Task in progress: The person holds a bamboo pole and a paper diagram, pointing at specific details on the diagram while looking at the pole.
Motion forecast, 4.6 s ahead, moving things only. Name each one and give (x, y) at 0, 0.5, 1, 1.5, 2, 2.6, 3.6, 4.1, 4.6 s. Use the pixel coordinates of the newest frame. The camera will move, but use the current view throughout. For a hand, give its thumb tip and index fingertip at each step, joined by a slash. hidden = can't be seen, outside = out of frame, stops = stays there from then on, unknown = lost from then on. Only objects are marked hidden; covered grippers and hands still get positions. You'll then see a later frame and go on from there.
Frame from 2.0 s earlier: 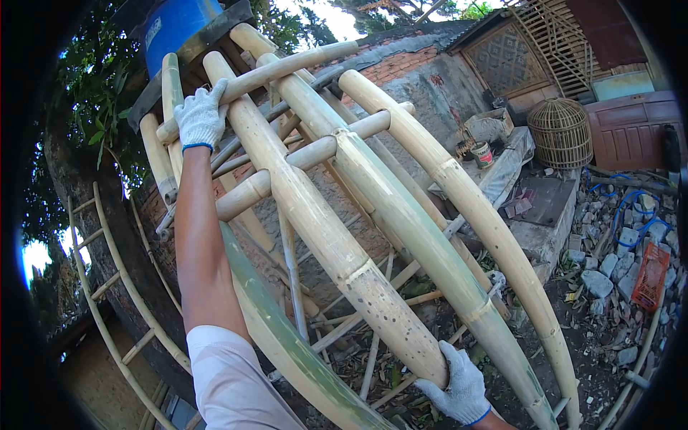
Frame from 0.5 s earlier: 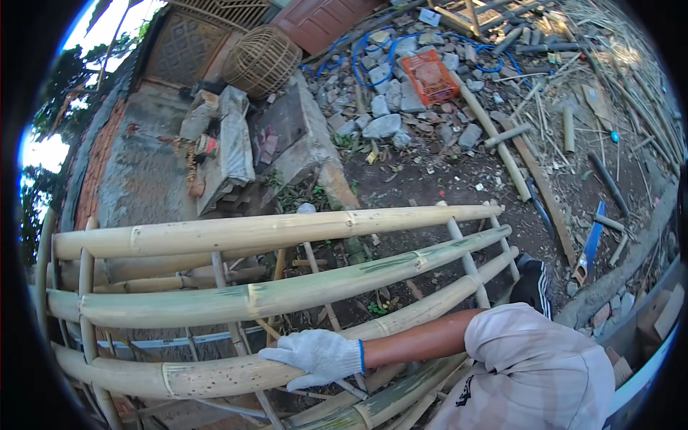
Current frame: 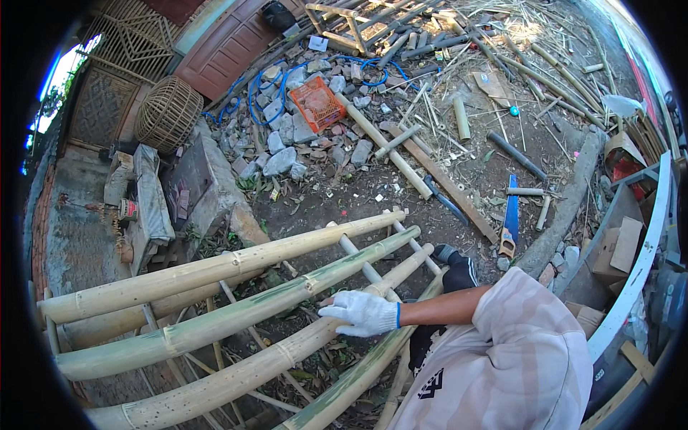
short pale bamboo pole: hidden (64, 305) (411, 221) (385, 189) (387, 83) (387, 118) (315, 84) (365, 87) (370, 70)
right hand: (343, 328)/(326, 309) (534, 208)/(541, 207) (531, 230)/(531, 233) (505, 114)/(505, 118) (524, 62)/(515, 61) outside (396, 10)/(402, 12) (335, 35)/(337, 36) (327, 41)/(330, 40)

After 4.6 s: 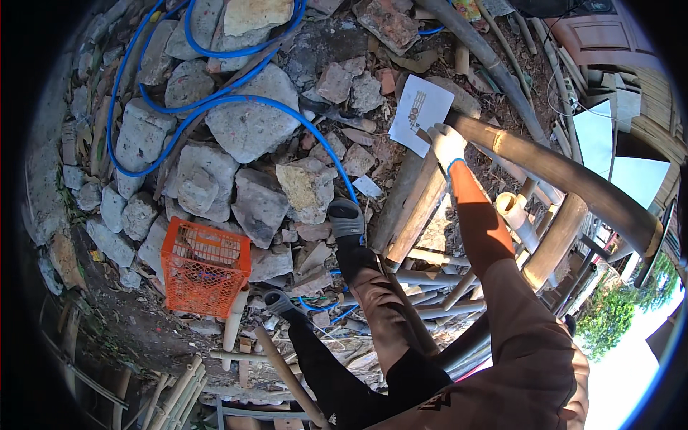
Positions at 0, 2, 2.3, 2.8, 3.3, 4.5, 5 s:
short pale bamboo pole: (292, 382) (250, 376) (257, 417) outside outside outside outside
white paper diagram sheets: (420, 114) (307, 282) (303, 251) (194, 314) (232, 413) outside outside
left hand: (326, 412)/(320, 413) (312, 403)/(312, 393) outside/(303, 407) outside outside outside outside
right hand: (434, 128)/(440, 125) (617, 184)/(624, 188) (582, 234)/(626, 149) outside outside outside outside

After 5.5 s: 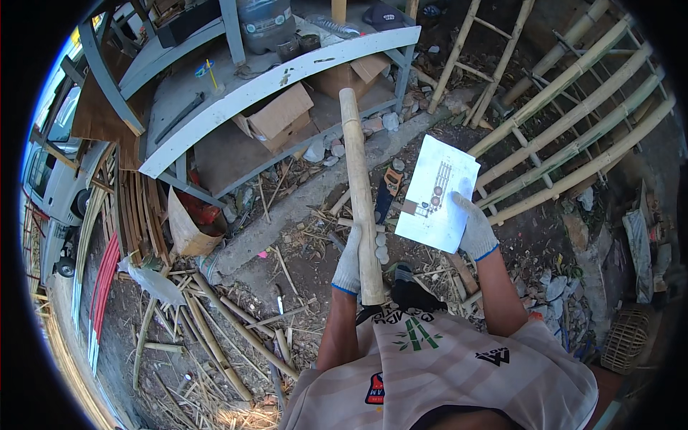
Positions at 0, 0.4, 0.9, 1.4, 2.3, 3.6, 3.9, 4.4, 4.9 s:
short pale bamboo pole: (360, 196) (389, 202) (411, 163) (414, 143) (397, 146) (402, 148) stops
white paper diagram sheets: (437, 193) (450, 207) (480, 169) (460, 178) (415, 164) (434, 182) stops
left hand: (353, 224)/(377, 221) (382, 226)/(399, 234) (403, 198)/(409, 207) (408, 172)/(408, 177) (404, 169)/(409, 166) (406, 176)/(401, 165) stops
right hand: (455, 198)/(445, 186) (465, 211)/(456, 205) (488, 180)/(486, 169) (467, 175)/(466, 171) (432, 190)/(431, 193) (450, 188)/(449, 185) stops

